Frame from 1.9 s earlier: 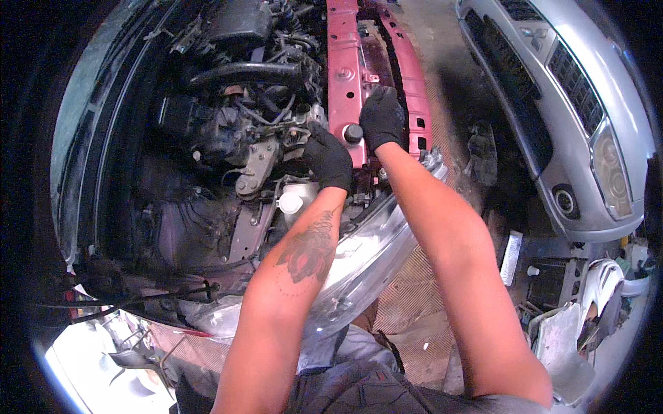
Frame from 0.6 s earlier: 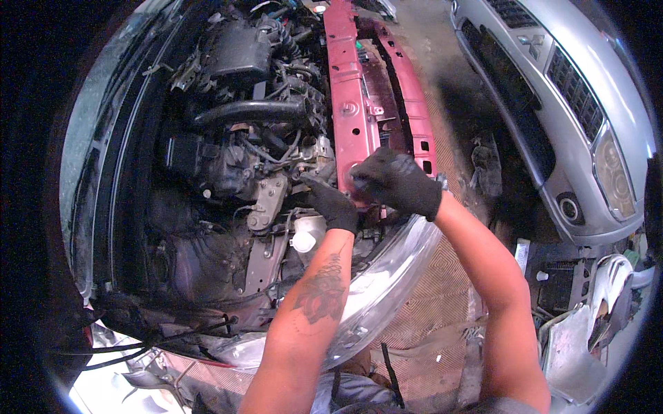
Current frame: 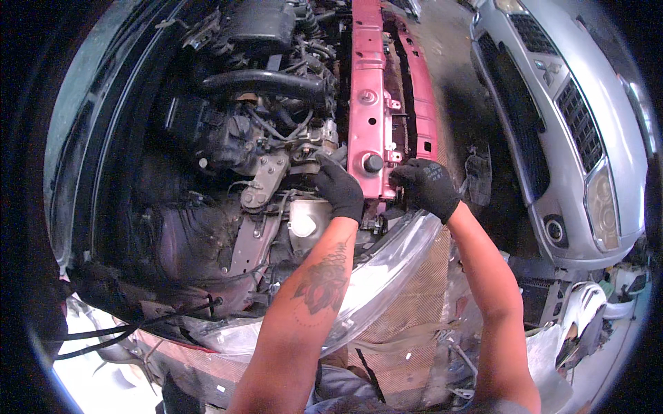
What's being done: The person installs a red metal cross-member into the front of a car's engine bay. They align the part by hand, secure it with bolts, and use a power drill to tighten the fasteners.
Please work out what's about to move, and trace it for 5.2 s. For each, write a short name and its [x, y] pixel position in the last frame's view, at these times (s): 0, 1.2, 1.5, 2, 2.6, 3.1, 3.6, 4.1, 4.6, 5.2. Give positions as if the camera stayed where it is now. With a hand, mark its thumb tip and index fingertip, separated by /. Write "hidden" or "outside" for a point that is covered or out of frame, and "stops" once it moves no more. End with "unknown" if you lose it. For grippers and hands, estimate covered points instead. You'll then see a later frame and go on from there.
left hand: [321, 155]/[335, 172] [330, 153]/[344, 158] [332, 153]/[340, 161] [335, 153]/[340, 160] [330, 151]/[346, 159] [333, 151]/[344, 156] [333, 152]/[342, 161] [357, 156]/[347, 157] [350, 161]/[350, 158] [346, 168]/[342, 167]
right hand: [402, 188]/[396, 178] [399, 189]/[398, 180] [397, 188]/[391, 175] [397, 188]/[400, 176] [397, 188]/[402, 178] [400, 187]/[398, 178] [401, 186]/[399, 176] [404, 183]/[405, 174] [403, 180]/[407, 179] [402, 171]/[406, 182]

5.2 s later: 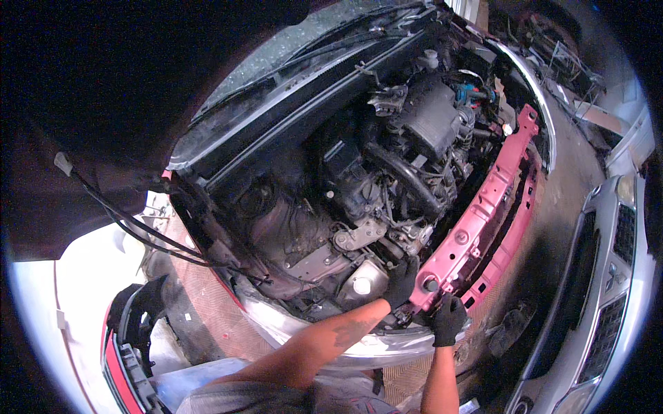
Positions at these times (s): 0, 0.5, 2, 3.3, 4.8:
red metal cross-member: [480, 212] [480, 215] [486, 214] [480, 208] [492, 201]
left hand: [416, 267]/[415, 262] [291, 89]/[279, 85] [403, 302]/[402, 295] [410, 280]/[406, 270] [408, 264]/[407, 264]
right hand: [448, 295]/[446, 303] [447, 300]/[443, 309] [405, 309]/[407, 300] [492, 213]/[497, 212] [457, 217]/[487, 210]

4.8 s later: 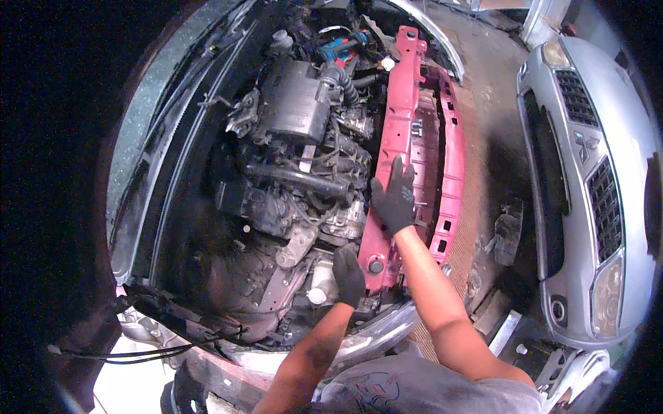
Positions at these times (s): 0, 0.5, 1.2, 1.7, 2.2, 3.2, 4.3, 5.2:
red metal cross-member: [396, 150] [390, 164] [387, 170] [384, 187] [390, 186] [373, 203] [373, 215] [374, 239]
left hand: [352, 250]/[353, 248] [349, 246]/[352, 242] [348, 243]/[355, 242] [349, 236]/[354, 232] [350, 233]/[359, 233] [360, 226]/[375, 227] [356, 263]/[362, 254] [360, 268]/[366, 261]
right hand: [376, 179]/[403, 156] [376, 187]/[394, 162] [372, 192]/[391, 161] [374, 204]/[394, 188] [420, 221]/[420, 218] [404, 242]/[408, 231] [395, 237]/[399, 229] [394, 242]/[394, 241]

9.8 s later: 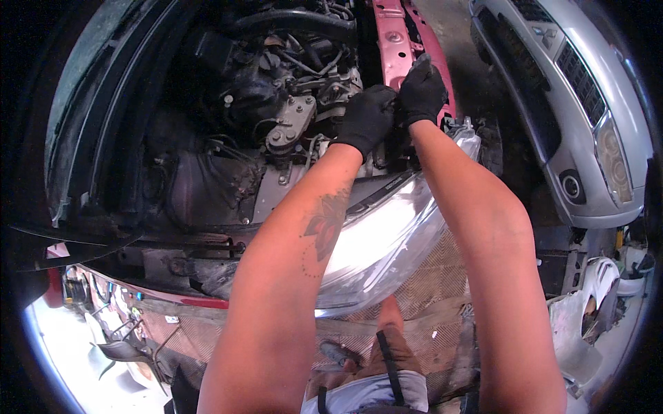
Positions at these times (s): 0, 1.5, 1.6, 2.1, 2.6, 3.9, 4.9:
red metal cross-member: [394, 36] [392, 30] [391, 32] [389, 31] [393, 20] [405, 13] [405, 52]
left hand: [391, 105]/[396, 97] [393, 104]/[388, 98] [390, 103]/[387, 98] [387, 102]/[389, 96] [365, 101]/[362, 96] [350, 185]/[327, 185] [360, 147]/[356, 148]
right hand: [424, 58]/[416, 67] [420, 56]/[414, 68] [419, 57]/[414, 68] [415, 57]/[412, 69] [407, 62]/[405, 75] [417, 69]/[394, 57] [388, 66]/[369, 78]

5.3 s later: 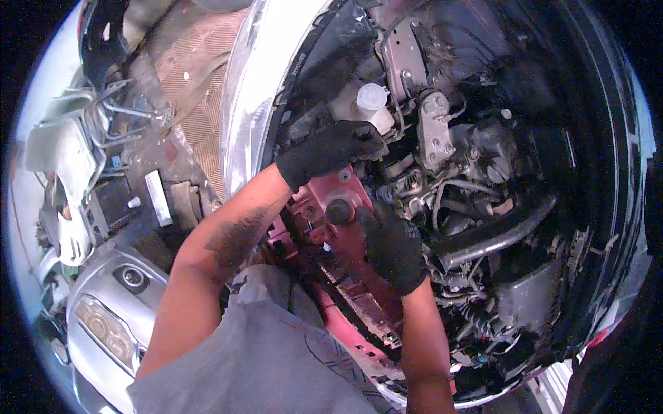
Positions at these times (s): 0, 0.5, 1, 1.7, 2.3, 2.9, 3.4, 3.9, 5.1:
left hand: [379, 145]/[383, 149] [378, 165]/[382, 160] [386, 151]/[393, 148] [361, 134]/[363, 120] [366, 138]/[375, 128] [365, 138]/[382, 128] [377, 147]/[381, 139] [388, 143]/[388, 138] [389, 141]/[390, 136]
right hand: [365, 226]/[362, 208] [377, 232]/[368, 210] [380, 159]/[389, 137] [354, 187]/[363, 174] [366, 192]/[367, 177] [380, 180]/[383, 160] [370, 180]/[367, 165] [370, 182]/[366, 168] [358, 182]/[363, 173]

